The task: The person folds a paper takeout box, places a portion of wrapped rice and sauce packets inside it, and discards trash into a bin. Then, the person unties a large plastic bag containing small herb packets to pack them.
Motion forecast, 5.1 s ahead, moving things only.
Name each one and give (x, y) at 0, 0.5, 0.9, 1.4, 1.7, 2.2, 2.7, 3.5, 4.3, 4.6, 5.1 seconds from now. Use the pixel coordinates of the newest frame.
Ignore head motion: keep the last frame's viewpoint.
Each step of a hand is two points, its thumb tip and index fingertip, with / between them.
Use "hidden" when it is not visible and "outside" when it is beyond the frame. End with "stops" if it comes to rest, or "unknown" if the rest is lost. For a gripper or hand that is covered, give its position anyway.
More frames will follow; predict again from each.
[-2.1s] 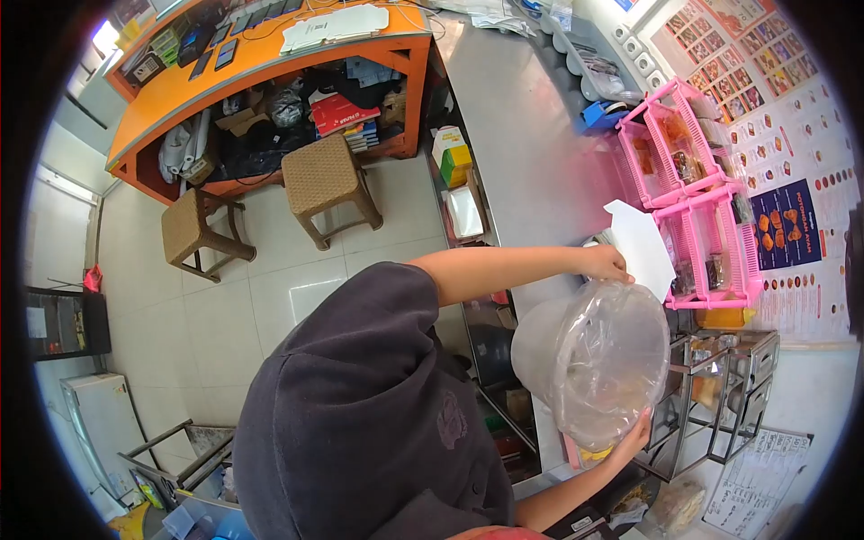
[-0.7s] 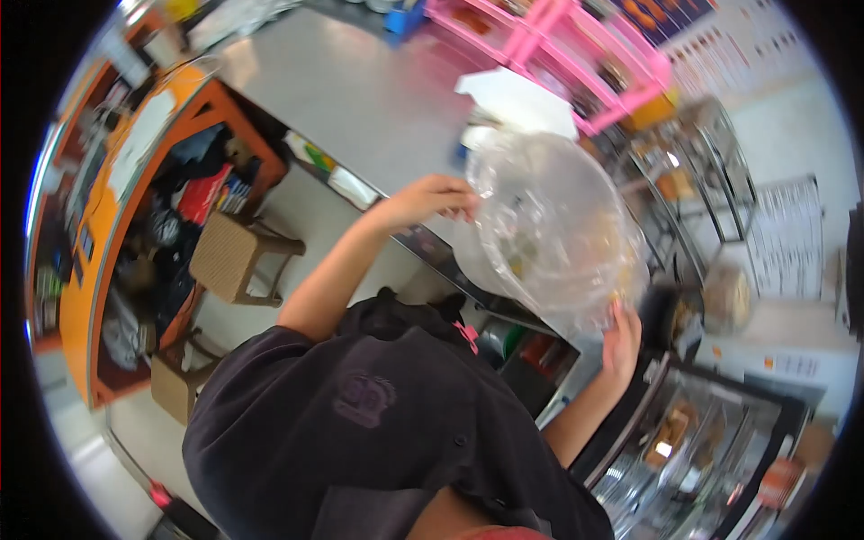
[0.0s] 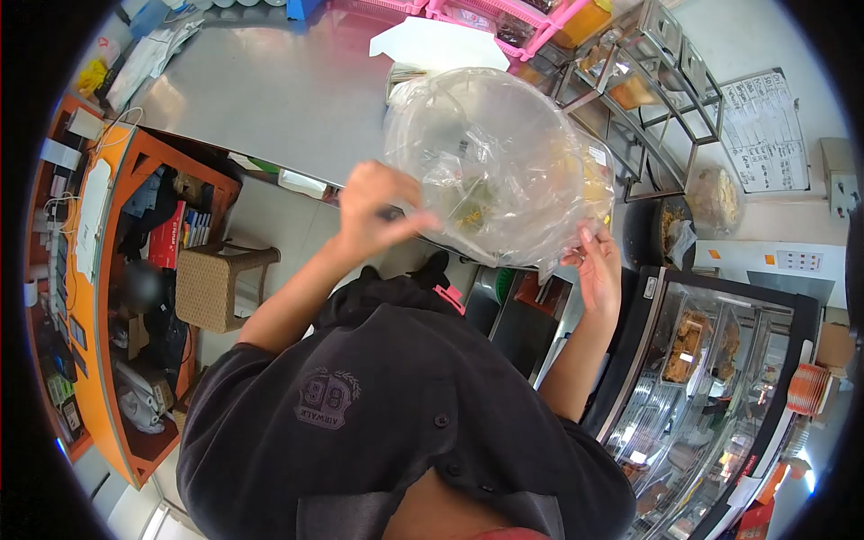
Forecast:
empty clear plastic bag: (497, 169) (501, 172) (521, 181) (523, 134) (349, 158) (168, 228) (234, 243) (258, 269) (261, 251) (258, 245) (250, 251)
small green herb packets: (473, 207) (473, 207) (473, 207) (473, 207) (473, 207) (473, 207) (465, 209) (464, 209) (464, 206) (457, 148) (488, 147)
left hand: (435, 209)/(418, 200) (461, 226)/(462, 214) (484, 144)/(476, 138) (389, 28)/(386, 25) unknown
right hand: (585, 231)/(581, 222) (581, 241)/(586, 236) (627, 196)/(633, 201) (655, 41)/(662, 37) unknown

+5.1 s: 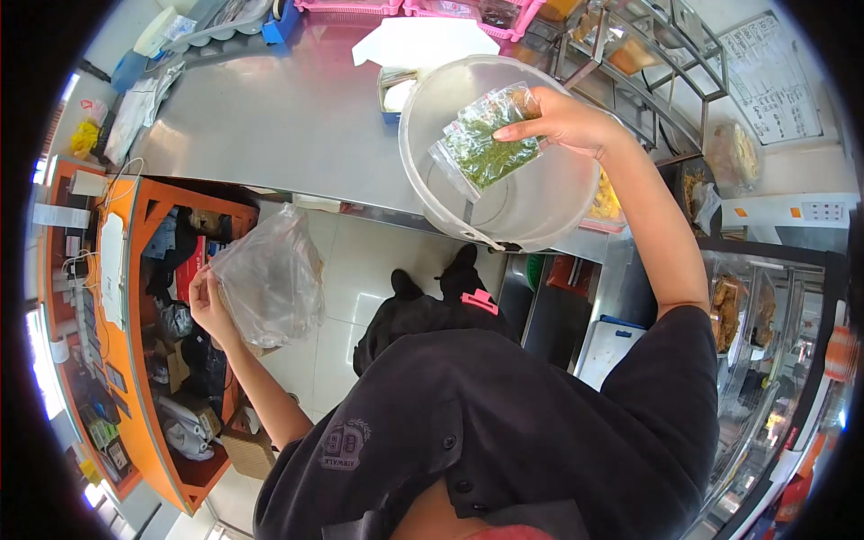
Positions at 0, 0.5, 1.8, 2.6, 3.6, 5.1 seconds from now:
empty clear plastic bag: (270, 281) (269, 281) (289, 433) outside outside (176, 527)
small green herb packets: (486, 142) (429, 163) (347, 190) hidden hidden hidden
left hand: (210, 275)/(209, 272) (210, 273)/(208, 270) (250, 491)/(247, 485) outside outside outside
right hand: (500, 137)/(488, 119) (453, 150)/(449, 134) (300, 355)/(293, 340) (295, 531)/(297, 528) outside (177, 528)/(175, 526)

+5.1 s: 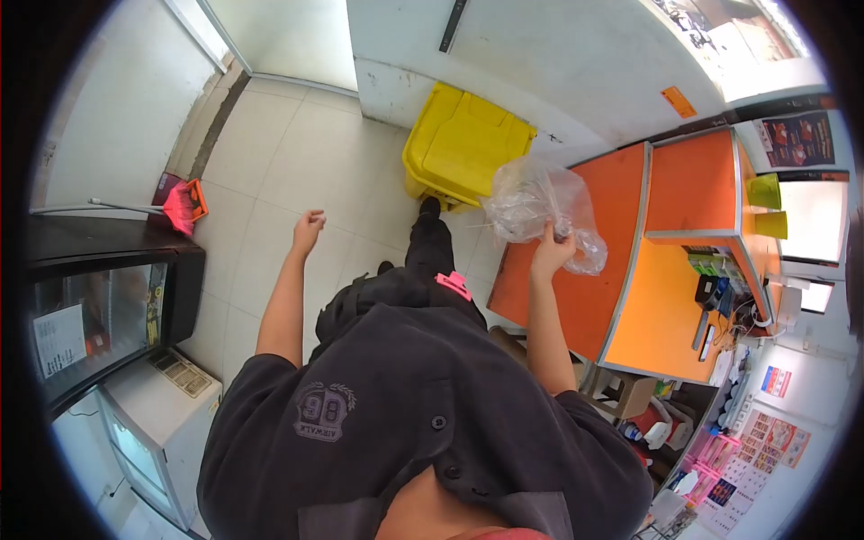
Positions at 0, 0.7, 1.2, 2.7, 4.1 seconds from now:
empty clear plastic bag: (543, 209) (481, 144) (462, 162) (473, 158) hidden
left hand: (324, 220)/(322, 215) (306, 264)/(303, 263) (299, 274)/(296, 273) (328, 280)/(326, 280) (379, 227)/(387, 207)
right hand: (549, 221)/(554, 219) (480, 153)/(489, 157) (443, 182)/(449, 185) (468, 181)/(476, 170) (472, 286)/(493, 273)

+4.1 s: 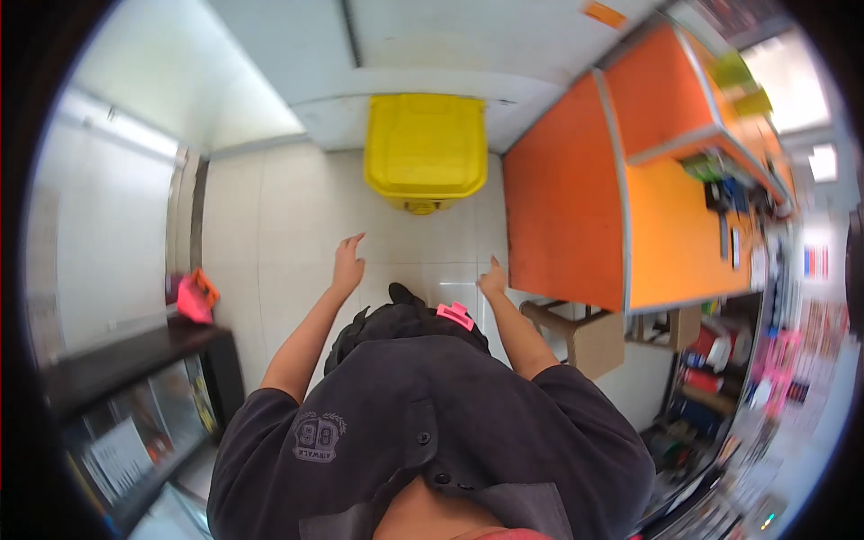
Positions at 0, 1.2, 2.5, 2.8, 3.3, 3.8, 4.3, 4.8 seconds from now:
left hand: (360, 257)/(360, 235) (581, 454)/(580, 452) (697, 455)/(693, 447) (697, 474)/(693, 466) (725, 425)/(723, 429) (715, 447)/(709, 445) (753, 408)/(750, 417) (756, 388)/(756, 389)
right hand: (476, 277)/(492, 256) (593, 493)/(596, 481) (699, 480)/(698, 472) (698, 473)/(697, 464) (707, 449)/(715, 445) (713, 432)/(710, 426) (753, 424)/(753, 418) (747, 384)/(750, 382)

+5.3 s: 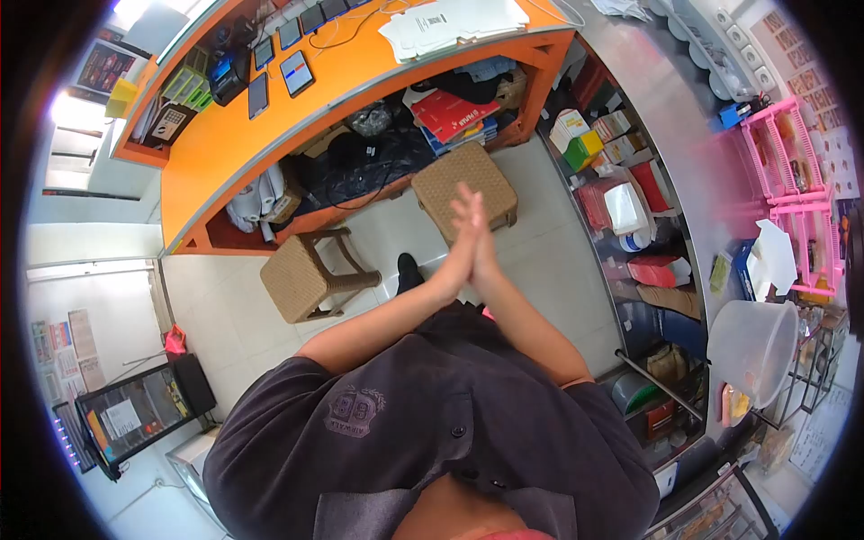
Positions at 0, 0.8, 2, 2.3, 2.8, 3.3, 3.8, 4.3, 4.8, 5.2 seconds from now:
large knotted bag of herb packets: (370, 119) (370, 119) (370, 119) (373, 114) (369, 113) (376, 118) (385, 119) (393, 148) (418, 177) (463, 203)
left hand: (449, 214)/(481, 207) (355, 214)/(349, 216) (370, 143)/(364, 134) (376, 120)/(365, 111) (359, 119)/(356, 121) (363, 122)/(358, 126) (360, 108)/(359, 106) (363, 138)/(364, 142) (385, 194)/(380, 191) (421, 210)/(422, 208)
right hand: (482, 200)/(460, 190) (445, 221)/(437, 219) (467, 200)/(483, 217) (468, 199)/(481, 212) (466, 197)/(479, 208) (466, 198)/(478, 210) (466, 199)/(480, 210) (453, 204)/(467, 212) (428, 219)/(426, 207) (427, 284)/(427, 288)

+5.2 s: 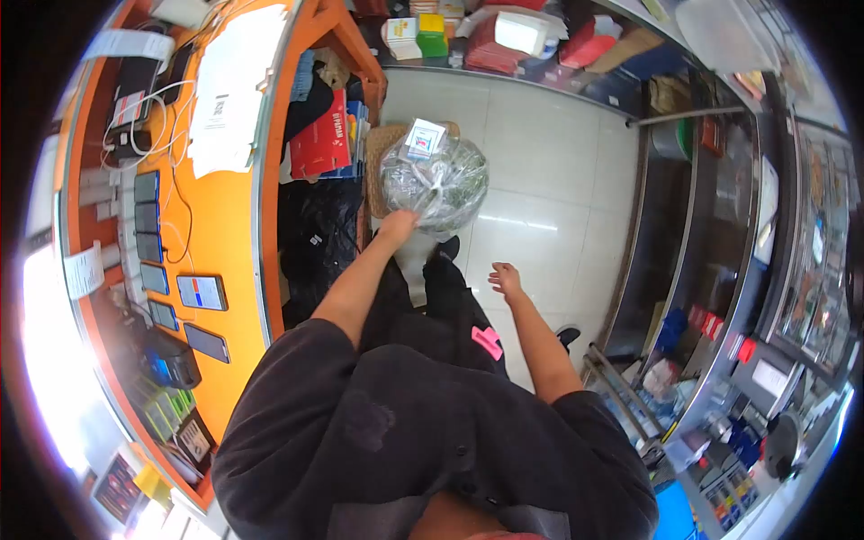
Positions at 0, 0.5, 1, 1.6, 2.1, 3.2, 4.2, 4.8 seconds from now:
large knotted bag of herb packets: (433, 180) (447, 179) (444, 181) (490, 181) (666, 91) outside outside outside
left hand: (416, 227)/(413, 223) (444, 194)/(447, 174) (445, 181)/(446, 179) (477, 169)/(468, 154) (632, 18)/(619, 13) unknown
right hand: (491, 261)/(492, 262) (503, 335)/(501, 337) (495, 347)/(497, 345) (579, 292)/(581, 290) (676, 158)/(677, 138) outside outside outside

